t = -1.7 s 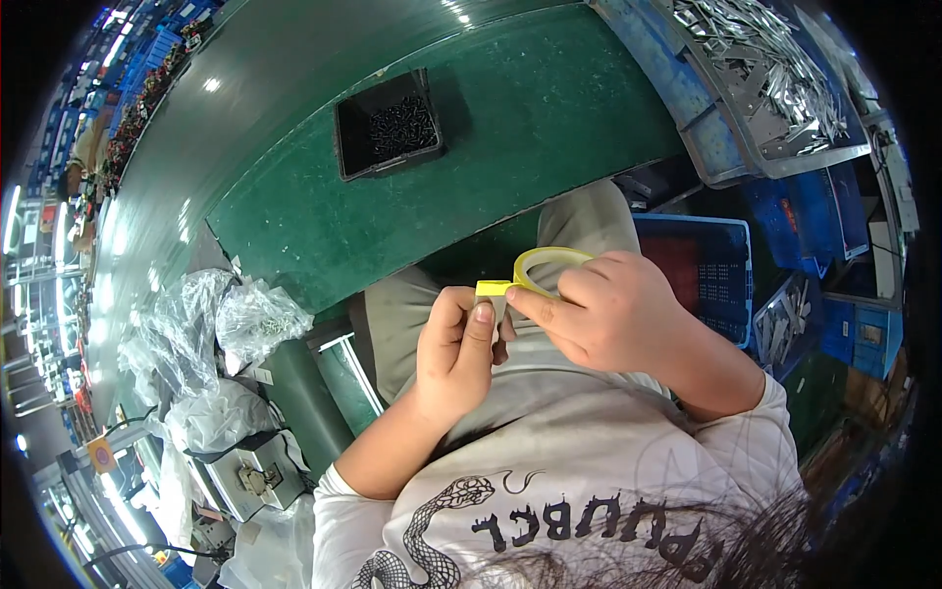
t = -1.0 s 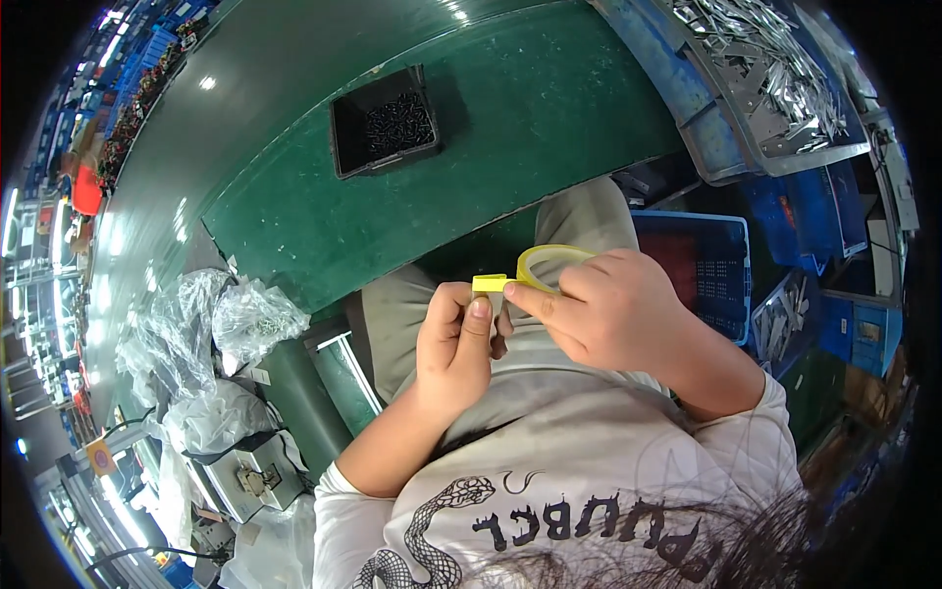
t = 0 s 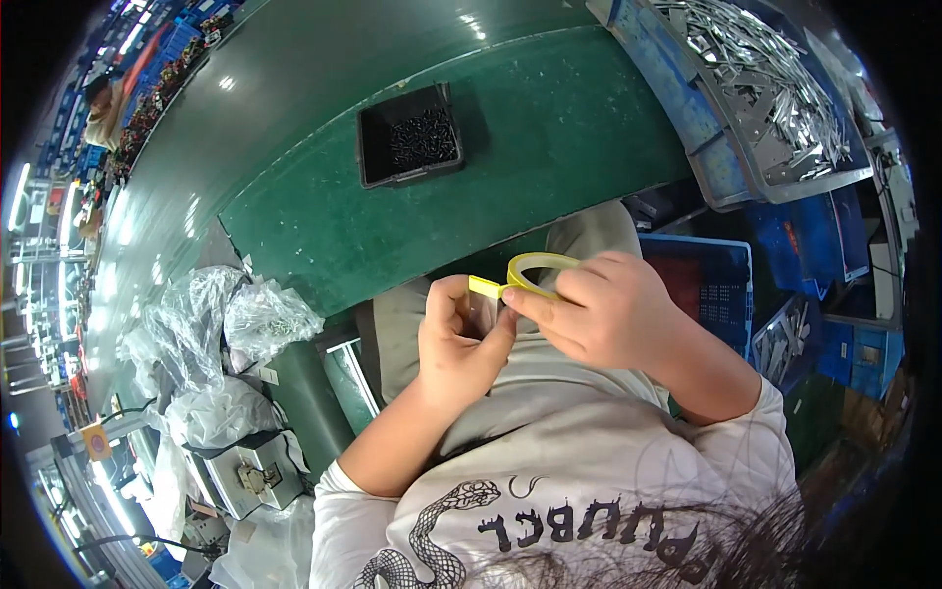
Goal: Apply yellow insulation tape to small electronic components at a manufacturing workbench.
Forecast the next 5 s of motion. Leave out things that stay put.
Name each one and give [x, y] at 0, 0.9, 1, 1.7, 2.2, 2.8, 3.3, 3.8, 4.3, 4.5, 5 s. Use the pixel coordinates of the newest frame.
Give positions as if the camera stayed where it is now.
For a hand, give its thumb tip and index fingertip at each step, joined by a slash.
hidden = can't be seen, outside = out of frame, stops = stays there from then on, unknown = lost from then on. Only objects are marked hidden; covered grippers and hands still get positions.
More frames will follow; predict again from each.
yellow tape roll: [545, 275] [476, 126] [476, 122] [470, 102] [466, 97] [498, 107] [534, 122] stops
flat silver metal strip: [483, 309] [430, 160] [430, 155] [434, 107] [430, 107] [403, 112] [416, 245] [568, 275] [648, 295] [670, 295] hidden
left hand: [513, 312]/[479, 289] [438, 154]/[421, 126] [438, 147]/[427, 121] [435, 106]/[426, 110] [435, 105]/[424, 114] [391, 101]/[409, 102] [392, 187]/[445, 192] [551, 297]/[553, 321] [505, 309]/[507, 272] [484, 321]/[486, 290] [498, 327]/[503, 294]
right hand: [546, 316]/[512, 298] [477, 166]/[452, 146] [480, 162]/[450, 140] [488, 120]/[467, 110] [484, 113]/[465, 106] [506, 127]/[494, 118] [526, 212]/[513, 169] [562, 307]/[552, 282] [674, 286]/[673, 289] [707, 287]/[707, 289] [796, 129]/[802, 131]

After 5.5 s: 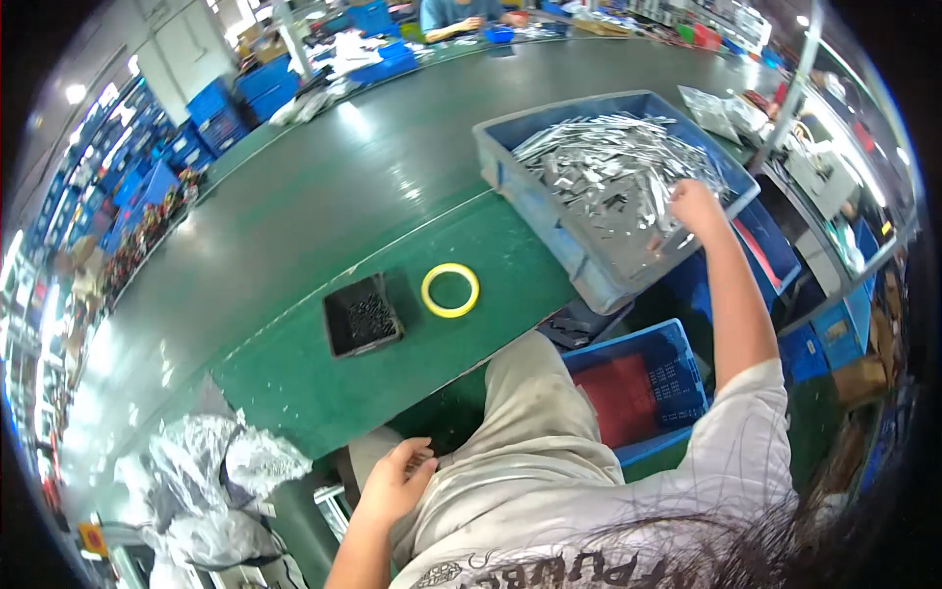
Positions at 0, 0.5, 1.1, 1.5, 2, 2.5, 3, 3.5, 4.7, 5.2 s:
yellow tape roll: [450, 290] [450, 290] [454, 288] [464, 388] [464, 417] [463, 414] [465, 420] [472, 414] [467, 430] [466, 425]
flat silver metal strip: [661, 202] [476, 409] [396, 450] [394, 447] [427, 459] [426, 457] [429, 445] [443, 447] [433, 433] [447, 435]
left hand: [433, 465]/[428, 443] [483, 450]/[442, 405] [430, 451]/[417, 469] [431, 448]/[420, 432] [450, 451]/[434, 428] [450, 448]/[438, 437] [449, 444]/[441, 445] [453, 450]/[450, 452] [441, 437]/[448, 428] [451, 442]/[455, 444]
right hand: [675, 201]/[676, 195] [503, 396]/[486, 388] [455, 311]/[459, 303] [492, 398]/[488, 395] [490, 441]/[488, 436] [490, 444]/[489, 436] [490, 448]/[484, 442] [477, 448]/[454, 426] [475, 430]/[465, 424] [471, 430]/[466, 421]

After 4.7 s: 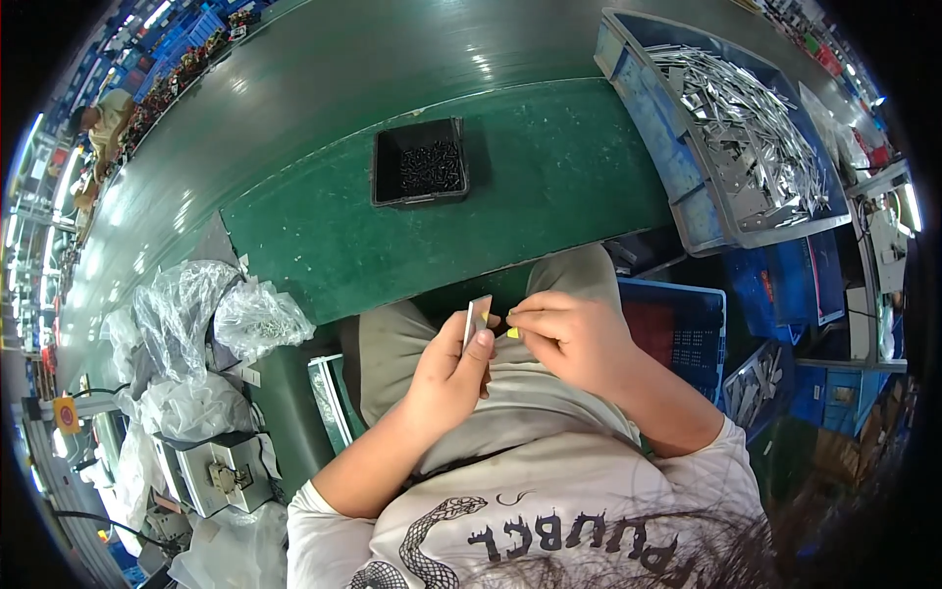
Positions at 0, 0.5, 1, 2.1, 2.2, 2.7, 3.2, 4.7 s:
yellow tape roll: [518, 331] [522, 326] [521, 334] [551, 335] [552, 334] [548, 343] [542, 352] [535, 320]
flat silver metal strip: [475, 324] [490, 331] [495, 336] [500, 344] [501, 345] [498, 344] [493, 341] [492, 353]
left hand: [485, 331]/[493, 322] [493, 340]/[494, 343] [495, 347]/[490, 350] [508, 354]/[496, 347] [509, 354]/[496, 349] [510, 347]/[490, 355] [502, 342]/[495, 366] [499, 362]/[490, 337]
right hand: [527, 335]/[516, 324] [526, 333]/[521, 321] [529, 340]/[526, 335] [530, 342]/[531, 339] [530, 341]/[531, 339] [528, 347]/[532, 344] [525, 359]/[520, 343] [516, 349]/[545, 347]

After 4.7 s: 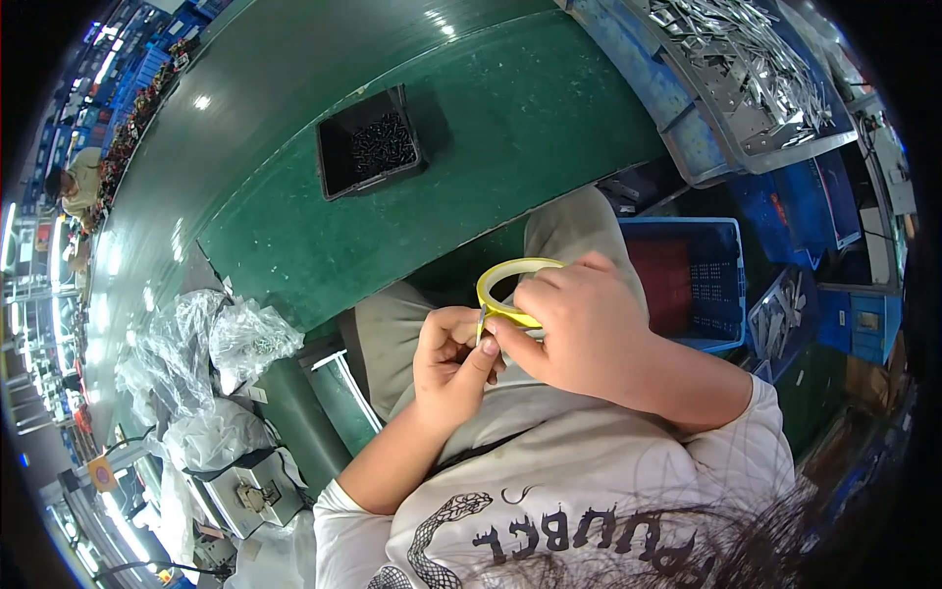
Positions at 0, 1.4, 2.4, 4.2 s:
yellow tape roll: [520, 290] [489, 292] [500, 274] [443, 128]
flat silver metal strip: [481, 331] [480, 365] [467, 317] [403, 238]
left hand: [491, 340]/[476, 315] [446, 322]/[460, 335] [488, 319]/[455, 310] [399, 146]/[404, 168]
right hand: [503, 326]/[536, 318] [497, 330]/[518, 324] [494, 315]/[521, 302] [452, 169]/[420, 160]

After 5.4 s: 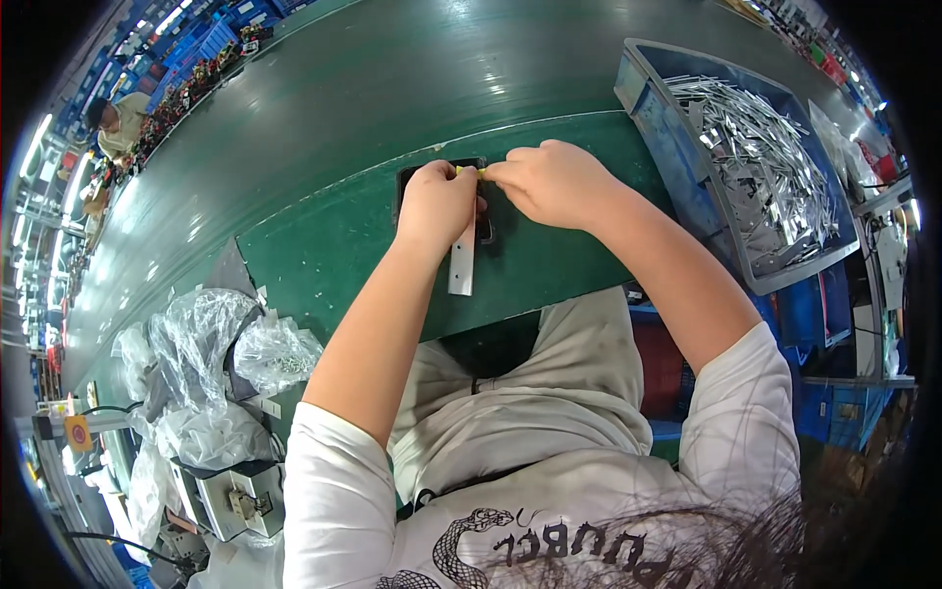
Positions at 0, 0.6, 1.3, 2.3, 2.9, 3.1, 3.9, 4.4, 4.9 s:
yellow tape roll: [493, 172] [556, 200] [555, 198] [555, 198] [555, 198] [555, 198] [553, 191] [544, 337] [528, 391]
flat silver metal strip: [464, 247] [455, 323] [503, 398] hidden hidden hidden hidden hidden hidden
flat silver metal strip: hidden hidden hidden hidden [762, 197] [768, 164] [480, 365] [444, 385] [439, 370]
left hand: [470, 169]/[469, 189] [453, 240]/[460, 261] [498, 352]/[521, 355] [416, 308]/[409, 309] [425, 319]/[422, 310] [441, 324]/[438, 315] [496, 382]/[498, 375] [493, 397]/[474, 392] [505, 390]/[472, 343]
right hand: [510, 183]/[498, 176] [548, 239]/[536, 210] [536, 382]/[535, 348] [673, 378]/[680, 362] [770, 210]/[776, 198] [780, 206]/[785, 180] [579, 221]/[569, 202] [570, 369]/[562, 347] [583, 413]/[555, 401]

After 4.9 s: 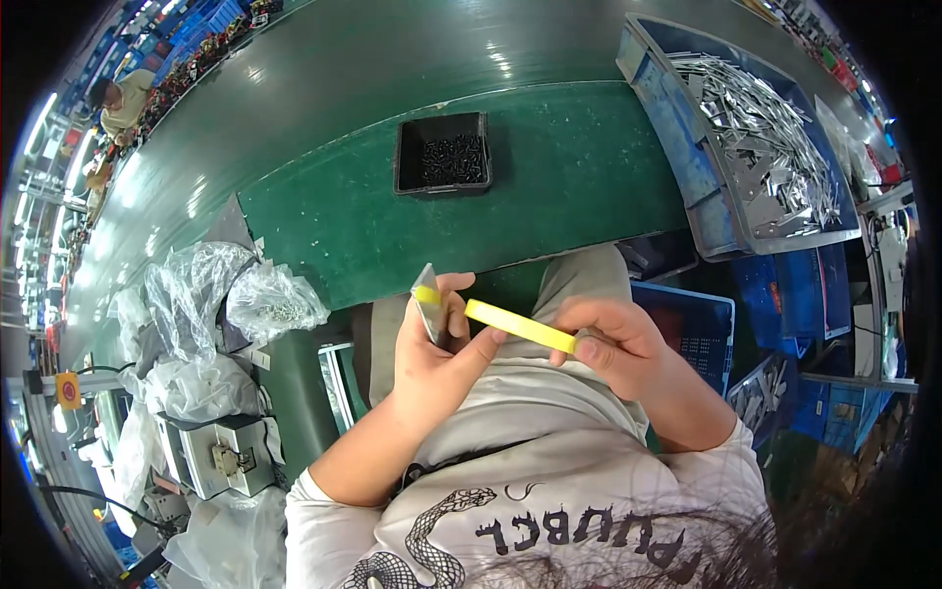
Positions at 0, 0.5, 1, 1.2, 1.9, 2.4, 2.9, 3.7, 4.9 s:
yellow tape roll: [521, 325] [514, 326] [531, 294] [533, 298] [511, 312] [529, 357] [543, 271] [537, 303] [528, 302]
flat silver metal strip: [431, 306] [418, 312] [429, 303] [444, 313] [445, 313] [491, 336] [431, 314] [477, 327] [481, 326]
left hand: [498, 331]/[466, 279] [488, 329]/[470, 305] [496, 328]/[476, 306] [504, 342]/[497, 305] [509, 348]/[480, 333] [506, 376]/[498, 365] [485, 327]/[471, 322] [508, 364]/[526, 329] [505, 357]/[525, 326]
right hand: [579, 349]/[550, 337] [574, 337]/[553, 330] [577, 285]/[552, 292] [576, 272]/[546, 290] [531, 298]/[502, 322] [549, 345]/[510, 292] [570, 298]/[565, 286] [529, 355]/[521, 340] [528, 355]/[516, 337]

